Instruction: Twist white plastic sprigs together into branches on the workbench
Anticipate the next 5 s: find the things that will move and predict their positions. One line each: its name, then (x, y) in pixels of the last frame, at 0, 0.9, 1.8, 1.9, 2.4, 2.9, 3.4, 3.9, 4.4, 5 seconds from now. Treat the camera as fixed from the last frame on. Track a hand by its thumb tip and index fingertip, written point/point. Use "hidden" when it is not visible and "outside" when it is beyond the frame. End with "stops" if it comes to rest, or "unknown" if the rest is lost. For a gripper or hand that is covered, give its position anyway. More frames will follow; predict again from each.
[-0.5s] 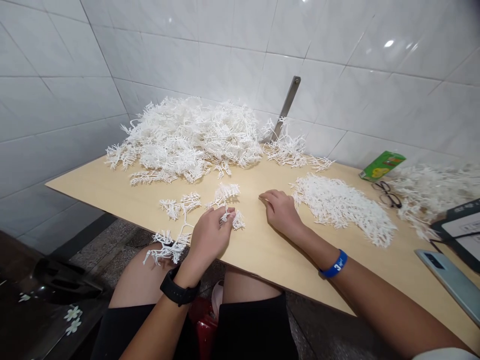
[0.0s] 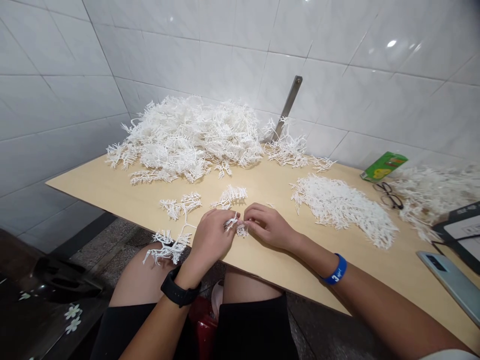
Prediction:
left hand: (240, 221)/(241, 224) (237, 216)/(236, 221) (235, 218)/(239, 220) (236, 218)/(239, 221) (235, 218)/(239, 222) (230, 214)/(232, 223) (236, 218)/(237, 226) (225, 211)/(228, 219) (239, 219)/(240, 226) (240, 221)/(240, 230)
right hand: (246, 224)/(243, 227) (251, 215)/(246, 209) (250, 228)/(257, 236) (250, 228)/(255, 235) (251, 227)/(255, 232) (269, 204)/(267, 209) (247, 223)/(246, 227) (259, 218)/(263, 228) (245, 224)/(243, 223) (245, 229)/(245, 236)

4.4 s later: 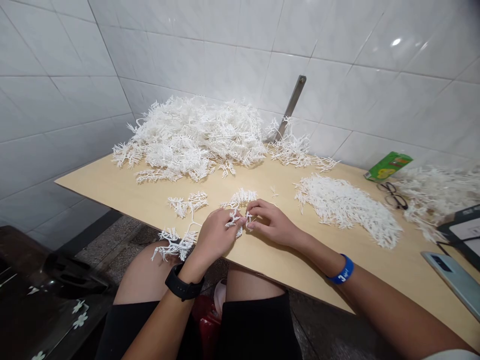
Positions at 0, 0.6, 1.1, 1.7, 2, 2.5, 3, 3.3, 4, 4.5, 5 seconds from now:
white plastic branch with sprigs: (239, 204) (240, 204) (240, 204) (238, 203) (218, 196) (229, 199) (239, 204) (237, 204) (231, 207) (237, 205) (239, 205)
left hand: (244, 217)/(244, 224) (245, 219)/(244, 228) (241, 217)/(241, 226) (240, 217)/(241, 225) (228, 210)/(228, 223) (233, 211)/(233, 220) (244, 218)/(243, 228) (241, 215)/(238, 227) (234, 207)/(236, 221) (245, 215)/(253, 218) (249, 219)/(256, 207)
right hand: (249, 222)/(247, 221) (249, 228)/(249, 234) (255, 227)/(258, 234) (253, 230)/(260, 236) (267, 232)/(273, 242) (278, 198)/(271, 199) (251, 230)/(248, 221) (253, 228)/(254, 233) (273, 203)/(267, 199) (247, 226)/(243, 229) (249, 225)/(246, 228)

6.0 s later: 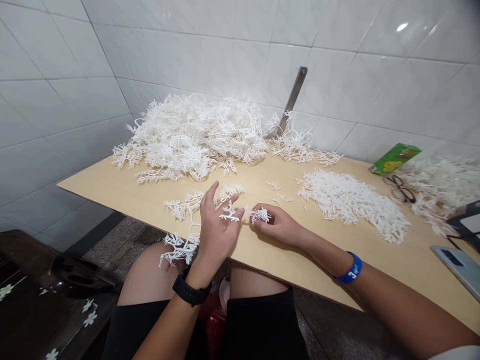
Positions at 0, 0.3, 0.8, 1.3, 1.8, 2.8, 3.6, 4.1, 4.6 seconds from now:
white plastic branch with sprigs: (229, 203) (232, 201) (236, 205) (236, 204) (235, 205) (236, 204) (241, 208) (242, 206) (245, 209)
left hand: (241, 210)/(235, 191) (236, 224)/(249, 212) (250, 221)/(253, 221) (246, 222)/(249, 221) (245, 228)/(252, 229) (249, 219)/(248, 224) (254, 228)/(253, 237) (254, 226)/(248, 238) (260, 232)/(254, 242)
right hand: (252, 224)/(253, 222) (251, 228)/(253, 230) (253, 220)/(252, 230) (248, 223)/(249, 226) (256, 227)/(258, 233) (258, 210)/(254, 211) (261, 235)/(264, 237) (259, 233)/(260, 237) (261, 238)/(268, 242)

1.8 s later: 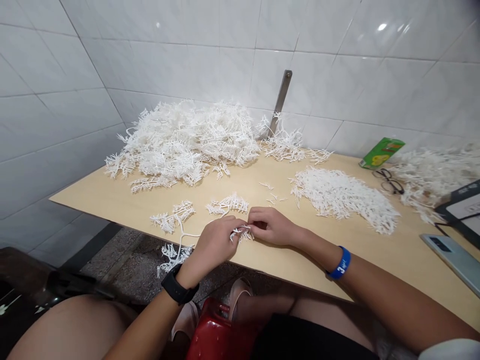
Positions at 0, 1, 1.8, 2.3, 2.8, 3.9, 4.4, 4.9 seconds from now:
white plastic branch with sprigs: (229, 208) (229, 207) (235, 210) (236, 208) (238, 211) (234, 207) (235, 207) (231, 203)
left hand: (240, 230)/(247, 231) (243, 220)/(242, 226) (247, 229)/(248, 238) (248, 228)/(243, 240) (253, 232)/(249, 243) (248, 221)/(250, 223) (248, 219)/(249, 223) (250, 222)/(248, 230)
right hand: (250, 228)/(253, 234) (251, 211)/(248, 212) (255, 236)/(258, 237) (253, 234)/(255, 237) (255, 239)/(263, 242) (250, 224)/(250, 227) (249, 222)/(249, 223) (254, 226)/(257, 230)

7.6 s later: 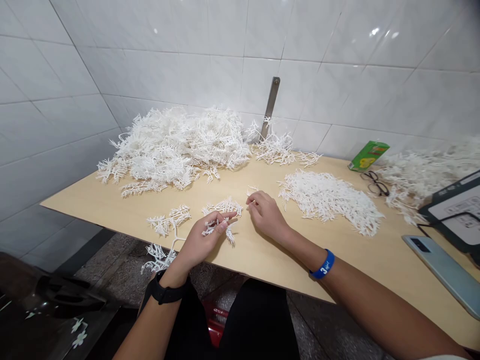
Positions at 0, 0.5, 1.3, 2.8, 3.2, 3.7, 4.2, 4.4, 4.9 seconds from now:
white plastic branch with sprigs: (223, 211) (218, 209) (219, 208) (222, 208) (223, 208) (229, 213) (196, 218) (214, 210) (207, 208)
left hand: (231, 222)/(225, 231) (230, 221)/(228, 230) (231, 224)/(227, 234) (233, 230)/(235, 235) (226, 225)/(220, 234) (222, 224)/(214, 234) (206, 215)/(202, 223) (207, 211)/(204, 221) (209, 211)/(208, 222)
right hand: (251, 206)/(246, 207) (230, 228)/(226, 229) (233, 234)/(232, 237) (224, 243)/(214, 236) (229, 236)/(231, 244) (232, 240)/(236, 248) (242, 236)/(247, 245) (254, 202)/(247, 205) (234, 217)/(229, 200)

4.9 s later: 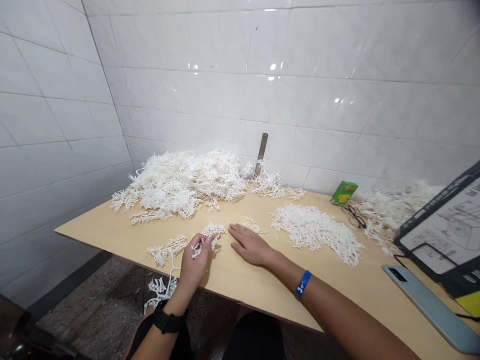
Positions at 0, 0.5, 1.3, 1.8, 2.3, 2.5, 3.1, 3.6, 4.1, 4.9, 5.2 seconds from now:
white plastic branch with sprigs: (210, 235) (214, 237) (241, 215) (241, 224) (242, 226) (243, 229) (243, 232) (241, 226) (250, 225) (245, 225) (242, 226)
bare white plastic stem: hidden hidden (245, 193) (234, 204) (237, 206) (240, 210) (236, 206) (238, 204) (242, 205) (242, 205) hidden
left hand: (212, 238)/(210, 249) (222, 239)/(215, 248) (244, 178)/(249, 189) (247, 204)/(248, 200) (242, 198)/(248, 205) (252, 217)/(249, 215) (249, 209)/(248, 206) (234, 205)/(229, 183) (257, 236)/(263, 213) (257, 217)/(256, 221) (253, 219)/(256, 224)
right hand: (232, 245)/(227, 229) (252, 224)/(255, 216) (259, 214)/(256, 205) (253, 220)/(253, 213) (253, 223)/(252, 220) (254, 222)/(255, 222) (256, 220)/(253, 217) (260, 221)/(257, 218) (257, 219)/(257, 221) (253, 224)/(255, 227) (255, 223)/(253, 229)

